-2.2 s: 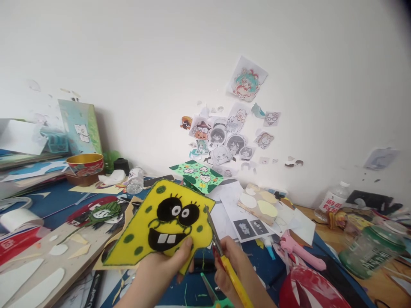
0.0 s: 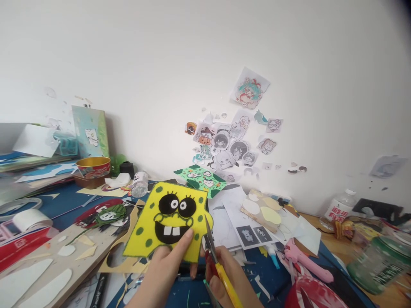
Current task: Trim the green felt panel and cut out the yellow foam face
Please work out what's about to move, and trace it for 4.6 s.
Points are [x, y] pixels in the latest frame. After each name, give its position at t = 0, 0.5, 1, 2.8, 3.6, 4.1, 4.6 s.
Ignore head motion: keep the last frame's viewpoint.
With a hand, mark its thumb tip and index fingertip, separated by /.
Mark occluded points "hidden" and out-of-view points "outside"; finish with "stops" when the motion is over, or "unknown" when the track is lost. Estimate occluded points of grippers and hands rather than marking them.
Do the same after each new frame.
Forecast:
yellow SpongeBob face panel with green felt backing: [171, 219] [173, 225] [128, 227] [159, 228] [182, 220] [183, 226] [184, 228]
scissors with red and yellow handles: [215, 259] [220, 254] [228, 257] [216, 256] [225, 250] [228, 249] [231, 248]
left hand: [196, 227]/[195, 267] [198, 230]/[189, 277] [167, 218]/[171, 241] [191, 229]/[193, 237] [183, 230]/[184, 238] [189, 228]/[180, 228] [187, 232]/[180, 227]
right hand: [212, 274]/[207, 267] [214, 265]/[211, 260] [221, 268]/[214, 255] [211, 269]/[207, 270] [222, 262]/[213, 258] unknown

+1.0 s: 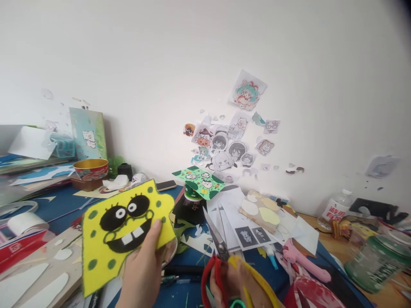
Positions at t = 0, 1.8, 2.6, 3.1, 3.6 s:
yellow SpongeBob face panel with green felt backing: [126, 229] [157, 230] [180, 222] [182, 228] [182, 230]
scissors with red and yellow handles: [226, 258] [214, 258] [223, 251] [226, 250] [229, 250]
left hand: [165, 220]/[170, 243] [189, 231]/[191, 239] [181, 232]/[182, 240] [187, 230]/[179, 229] [186, 234]/[179, 228]
right hand: [219, 270]/[212, 257] [209, 270]/[205, 272] [220, 264]/[211, 259] unknown

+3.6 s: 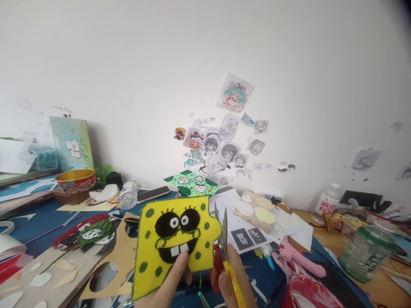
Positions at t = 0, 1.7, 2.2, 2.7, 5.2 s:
yellow SpongeBob face panel with green felt backing: [175, 240] hidden hidden [179, 238] [169, 229]
scissors with red and yellow handles: [223, 257] [233, 246] [244, 250] [227, 249] [214, 260]
right hand: [219, 267]/[212, 262] [228, 250]/[222, 248] [229, 262]/[233, 256] [215, 255]/[222, 261] [207, 265]/[206, 268]

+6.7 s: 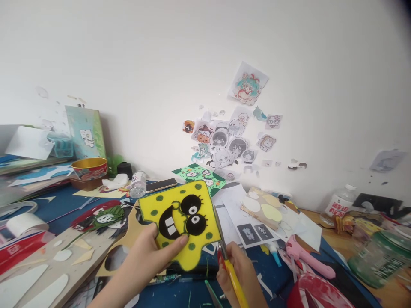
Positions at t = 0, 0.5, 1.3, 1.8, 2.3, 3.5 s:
yellow SpongeBob face panel with green felt backing: [180, 221] [182, 225] [188, 231] [188, 233] [191, 235] [194, 240]
left hand: [191, 232]/[178, 232] [195, 237]/[187, 238] [196, 237]/[189, 244] [196, 238]/[187, 243] [196, 244]/[184, 254] [197, 249]/[180, 262]
right hand: [214, 259]/[221, 265] [213, 261]/[219, 263] [218, 260]/[217, 258] [217, 262]/[220, 265] [224, 262]/[217, 255] [227, 261]/[219, 261]

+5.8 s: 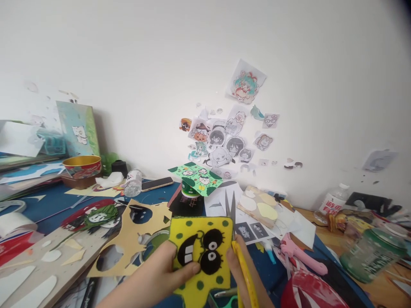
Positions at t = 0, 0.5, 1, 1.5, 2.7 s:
yellow SpongeBob face panel with green felt backing: [200, 253] [192, 238] [188, 231] [189, 233] [189, 238]
scissors with red and yellow handles: hidden [234, 240] [228, 246] [227, 248] [228, 250]
left hand: [205, 263]/[198, 265] [197, 242]/[185, 246] [195, 234]/[187, 240] [200, 235]/[183, 247] [198, 243]/[186, 250]

